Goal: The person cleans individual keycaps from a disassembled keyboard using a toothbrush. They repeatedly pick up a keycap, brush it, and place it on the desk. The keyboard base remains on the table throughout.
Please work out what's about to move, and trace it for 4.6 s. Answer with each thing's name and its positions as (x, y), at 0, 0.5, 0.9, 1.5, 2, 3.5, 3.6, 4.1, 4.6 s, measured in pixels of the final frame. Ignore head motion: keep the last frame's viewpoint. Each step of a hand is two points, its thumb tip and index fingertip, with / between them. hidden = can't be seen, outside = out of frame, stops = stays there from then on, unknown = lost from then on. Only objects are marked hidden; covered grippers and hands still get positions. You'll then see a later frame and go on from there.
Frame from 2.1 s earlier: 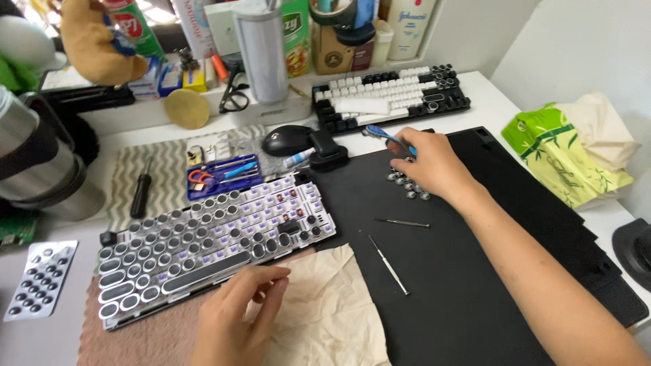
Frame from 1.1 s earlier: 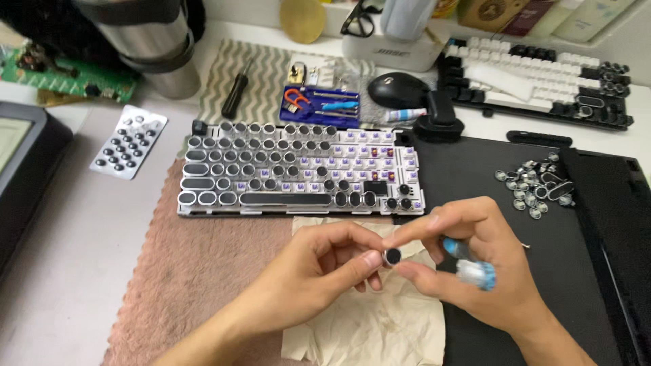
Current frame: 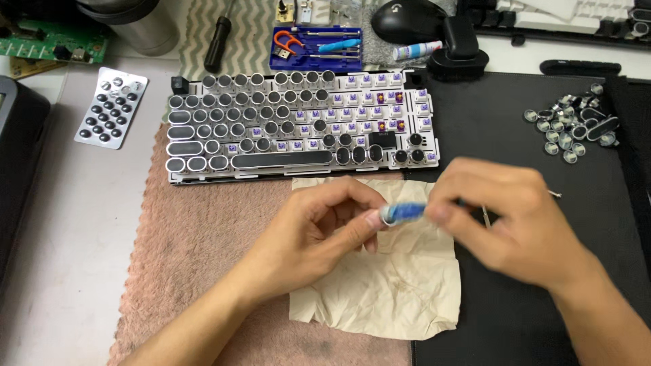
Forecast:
blue and grey toothbrush: (435, 210) (441, 217) (429, 218) (429, 210) (459, 221) (480, 86) (544, 84) (555, 106) (449, 215)
left hand: (383, 221)/(387, 219) (383, 214)/(388, 213) (380, 213)/(384, 213) (387, 220)/(390, 215) (380, 217)/(383, 205) (367, 211)/(369, 200) (372, 213)/(373, 207) (375, 221)/(381, 211) (390, 248)/(388, 209)
right hand: (429, 207)/(432, 214) (434, 215)/(436, 221) (424, 220)/(425, 219) (426, 205)/(420, 204) (392, 222)/(393, 199) (448, 97)/(441, 84) (511, 98)/(516, 93) (533, 110)/(552, 118) (412, 221)/(380, 211)

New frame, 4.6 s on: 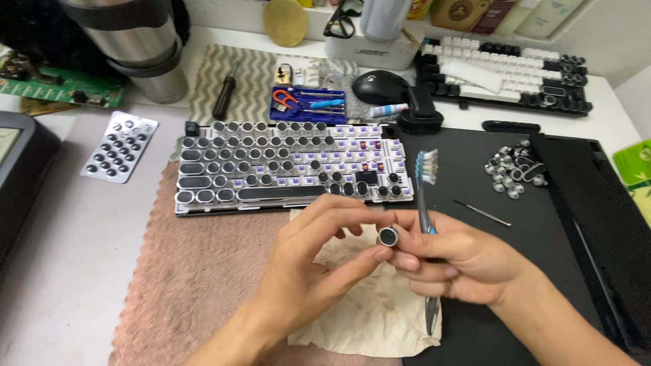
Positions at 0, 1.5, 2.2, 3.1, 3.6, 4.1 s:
blue and grey toothbrush: (426, 232) (434, 218) (425, 215) (412, 219) (448, 257) (403, 191)
round black keycap with chrome rim: (388, 237) (384, 228) (378, 226) (384, 237) (380, 235) hidden
left hand: (386, 251)/(384, 219) (380, 236)/(382, 229) (375, 233)/(379, 228) (379, 244)/(383, 236) (373, 242)/(376, 234) (347, 226)/(352, 213)
right hand: (398, 237)/(371, 232) (422, 230)/(398, 233) (419, 216)/(410, 228) (404, 220)/(396, 230) (384, 253)/(390, 236) (364, 203)/(363, 192)

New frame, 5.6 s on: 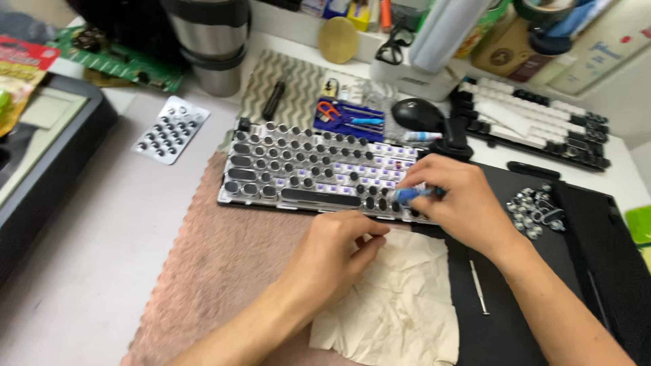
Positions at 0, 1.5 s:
blue and grey toothbrush: (433, 191) (455, 263)
left hand: (380, 241)/(389, 233) (430, 257)/(435, 231)
right hand: (411, 197)/(403, 188) (432, 254)/(423, 259)

